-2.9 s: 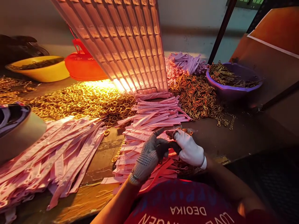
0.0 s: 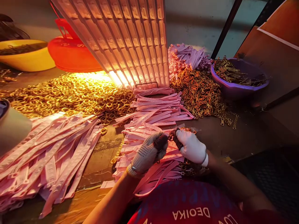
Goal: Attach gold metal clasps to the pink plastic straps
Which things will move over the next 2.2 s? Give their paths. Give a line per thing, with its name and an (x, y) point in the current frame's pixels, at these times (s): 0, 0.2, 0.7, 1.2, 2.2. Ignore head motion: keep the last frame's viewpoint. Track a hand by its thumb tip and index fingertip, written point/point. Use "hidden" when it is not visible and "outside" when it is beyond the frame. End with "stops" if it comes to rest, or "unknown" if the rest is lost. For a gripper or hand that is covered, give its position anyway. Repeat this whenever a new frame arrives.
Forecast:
left hand: (167, 135)/(165, 146) (169, 137)/(166, 150) (169, 135)/(167, 150) (172, 138)/(171, 144) (151, 140)/(151, 138)
right hand: (181, 142)/(175, 138) (181, 144)/(176, 140) (179, 141)/(174, 135) (177, 142)/(175, 136) (208, 124)/(206, 122)

